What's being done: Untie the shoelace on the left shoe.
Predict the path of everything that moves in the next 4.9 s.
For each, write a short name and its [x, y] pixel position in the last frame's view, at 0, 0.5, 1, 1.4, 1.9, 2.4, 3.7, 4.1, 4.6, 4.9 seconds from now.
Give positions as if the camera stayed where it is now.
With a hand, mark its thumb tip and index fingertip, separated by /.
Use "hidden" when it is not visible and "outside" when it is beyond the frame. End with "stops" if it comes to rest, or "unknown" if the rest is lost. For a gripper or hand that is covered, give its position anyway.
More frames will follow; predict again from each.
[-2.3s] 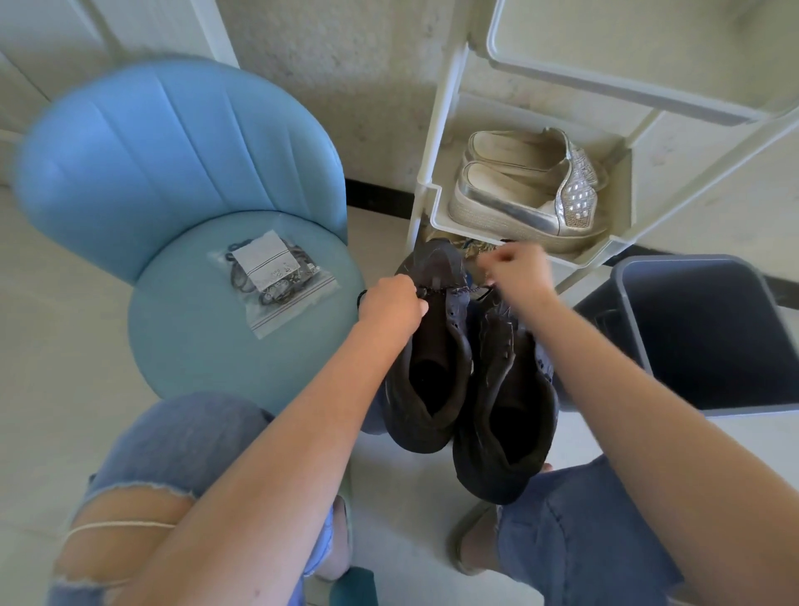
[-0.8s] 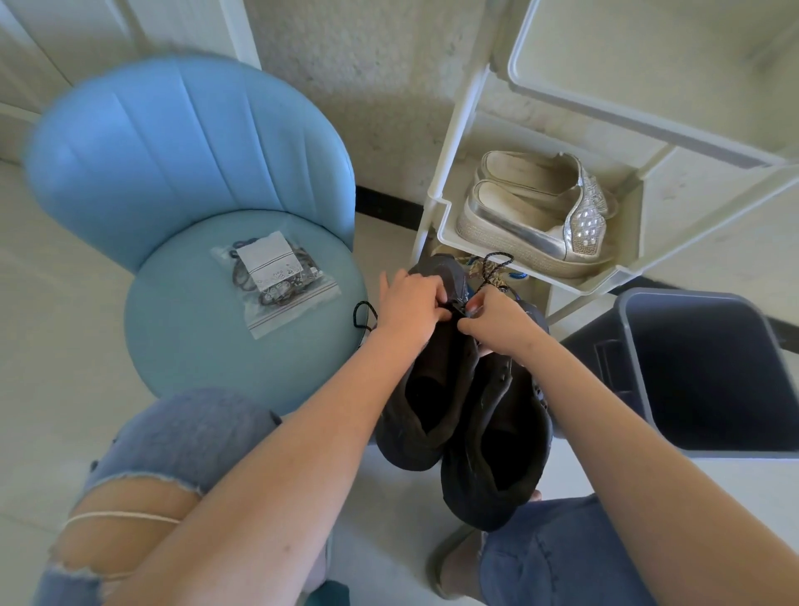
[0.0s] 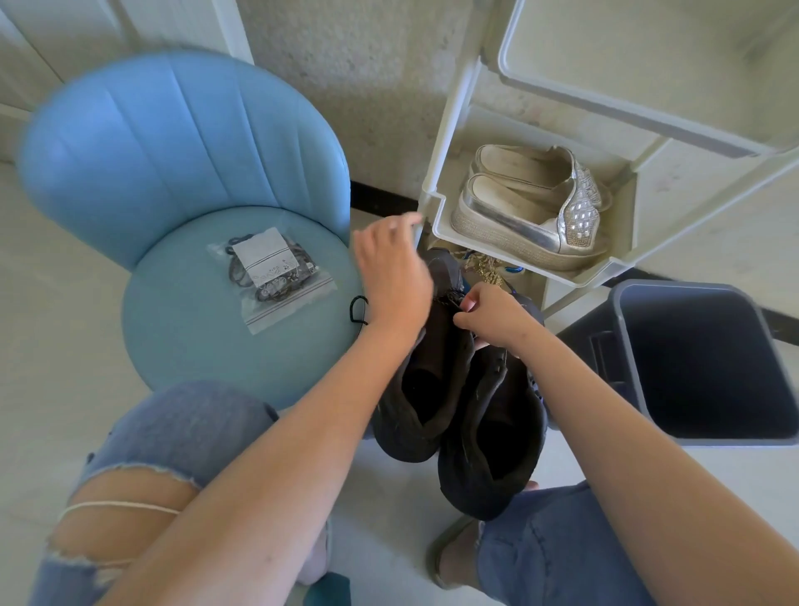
black shoelace: [447, 290] [448, 294] [370, 269] [359, 305] [391, 260] [358, 294] [354, 299] stops
left hand: [405, 254]/[419, 222] [439, 281]/[439, 281] [434, 280]/[452, 265] [423, 275]/[434, 275] [350, 239]/[363, 235] [449, 299]/[448, 284] [427, 307]/[407, 279] [419, 295]/[403, 279] [420, 299]/[408, 285] [426, 298]/[409, 283]
right hand: [456, 316]/[461, 310] [458, 318]/[460, 311] [459, 318]/[462, 305] [460, 318]/[463, 299] [462, 317]/[462, 307] [452, 319]/[469, 324] [454, 295]/[437, 292] [436, 302]/[443, 295] [470, 285]/[461, 272] [426, 296]/[430, 299]

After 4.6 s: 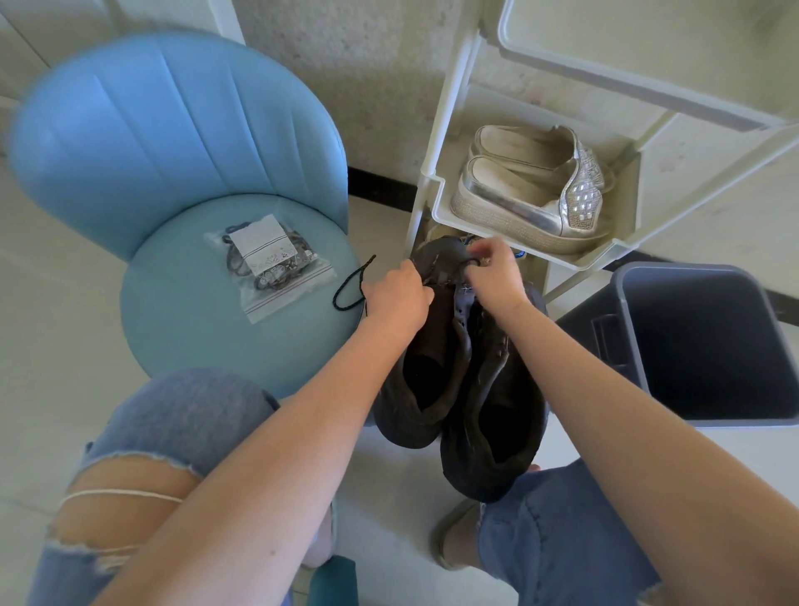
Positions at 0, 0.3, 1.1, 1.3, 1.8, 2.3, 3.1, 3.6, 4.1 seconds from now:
black shoelace: [350, 287] [351, 287] [475, 239] [496, 252] [463, 255] [497, 245] [446, 287] [495, 261] [479, 246]
left hand: [420, 284]/[408, 271] [426, 283]/[409, 269] [420, 286]/[408, 269] [421, 285]/[410, 270] [421, 287]/[409, 270] [430, 288]/[411, 270] [438, 279]/[431, 278] [415, 285]/[411, 274] [422, 265]/[439, 260]
right hand: [471, 270]/[462, 257] [426, 282]/[430, 284] [488, 261]/[492, 246] [529, 237]/[535, 225] [473, 249]/[479, 254] [427, 290]/[432, 284] [445, 282]/[450, 281] [521, 250]/[512, 256] [448, 299]/[472, 305]

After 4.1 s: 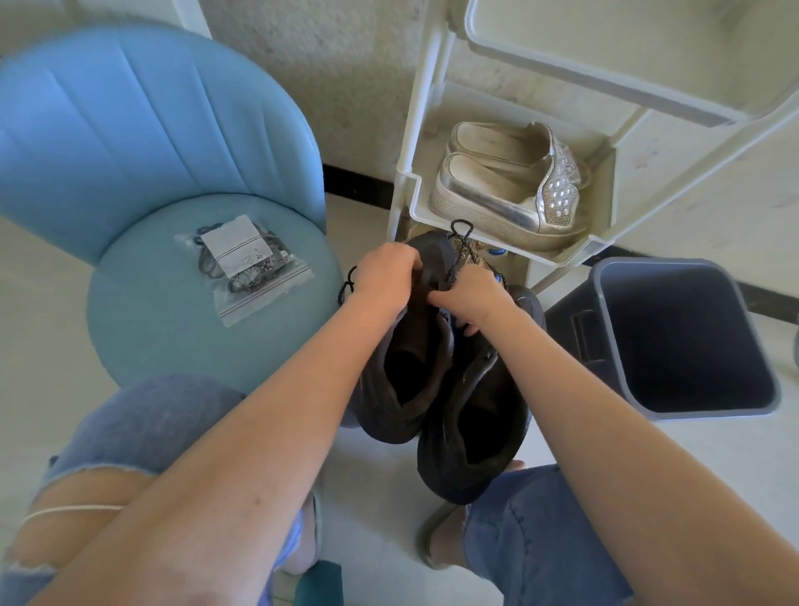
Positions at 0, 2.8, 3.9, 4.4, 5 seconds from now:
black shoelace: [457, 244] [367, 246] [368, 246] [412, 281] [421, 285]
left hand: [400, 264]/[418, 259] [317, 222]/[333, 233] [320, 219]/[344, 237] [411, 271]/[394, 270] [386, 264]/[370, 285]
right hand: [427, 298]/[451, 303] [451, 306]/[457, 308] [449, 308]/[462, 313] [444, 299]/[459, 308] [450, 297]/[452, 301]

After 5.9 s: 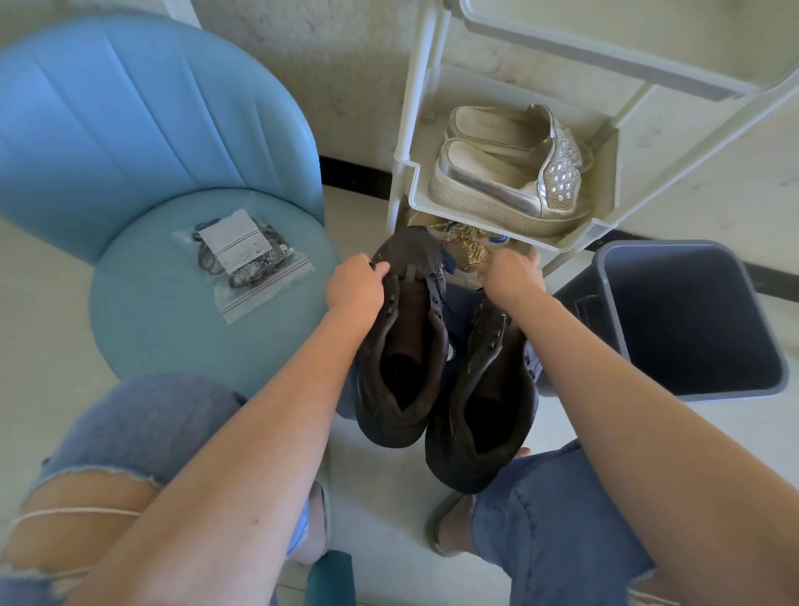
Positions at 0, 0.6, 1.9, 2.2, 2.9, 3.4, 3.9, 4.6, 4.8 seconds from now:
black shoelace: [467, 275] [320, 299] [319, 297] [323, 299] [311, 302] [322, 300] stops
left hand: [381, 260]/[368, 276] [426, 272]/[425, 261] [380, 248]/[393, 259] [418, 257]/[431, 251] [362, 226]/[363, 230] [419, 263]/[421, 262] [412, 267]/[418, 271] [408, 274]/[416, 280] [417, 274]/[422, 273]
right hand: [488, 266]/[485, 268] [432, 279]/[438, 277] [440, 279]/[445, 273] [441, 284]/[447, 292] [446, 282]/[448, 285] [444, 284]/[446, 286] [432, 278]/[442, 272] [436, 273]/[435, 273] [445, 266]/[441, 268]

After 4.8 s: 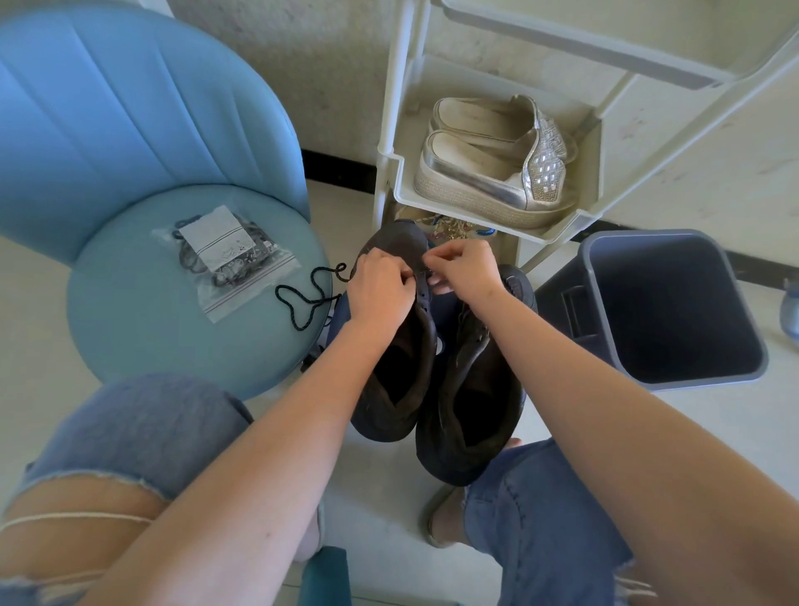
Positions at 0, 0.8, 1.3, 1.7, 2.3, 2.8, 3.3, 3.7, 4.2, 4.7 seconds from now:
black shoelace: [310, 297] [310, 297] [307, 300] [301, 305] [300, 310] [360, 261] [343, 226] [365, 255] [369, 252] [362, 255]
left hand: [404, 268]/[409, 267] [402, 273]/[409, 268] [381, 257]/[382, 261] [364, 241]/[356, 215] [365, 265]/[358, 247] [345, 247]/[357, 251] [304, 205]/[323, 201] [380, 262]/[369, 253] [350, 242]/[358, 247] [339, 252]/[347, 253]
right hand: [432, 259]/[428, 261] [425, 259]/[422, 263] [429, 277]/[435, 282] [413, 272]/[403, 258] [433, 248]/[441, 266] [394, 269]/[380, 250] [396, 268]/[388, 255] [402, 269]/[393, 252] [381, 278]/[390, 250] [378, 280]/[388, 251]

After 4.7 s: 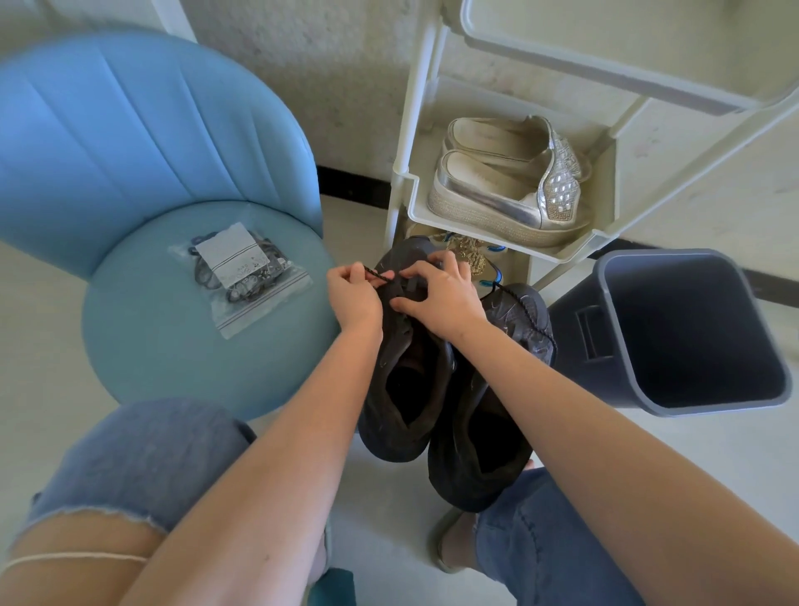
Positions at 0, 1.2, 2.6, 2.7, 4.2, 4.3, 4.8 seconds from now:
black shoelace: [376, 274] [379, 280] [391, 212] [414, 219] [559, 274] [576, 277] [538, 288]
black sneaker: [407, 355] [409, 356] [425, 361] stops
left hand: [353, 270]/[361, 271] [401, 303]/[376, 262] [388, 205]/[396, 197] [409, 214]/[420, 202] [558, 303]/[550, 348] [543, 284]/[544, 333] [547, 183]/[567, 229]
right hand: [392, 298]/[402, 269] [384, 266]/[387, 271] [393, 227]/[385, 228] [410, 233]/[400, 234] [553, 261]/[548, 264] [571, 264]/[558, 271] [531, 314]/[524, 329]

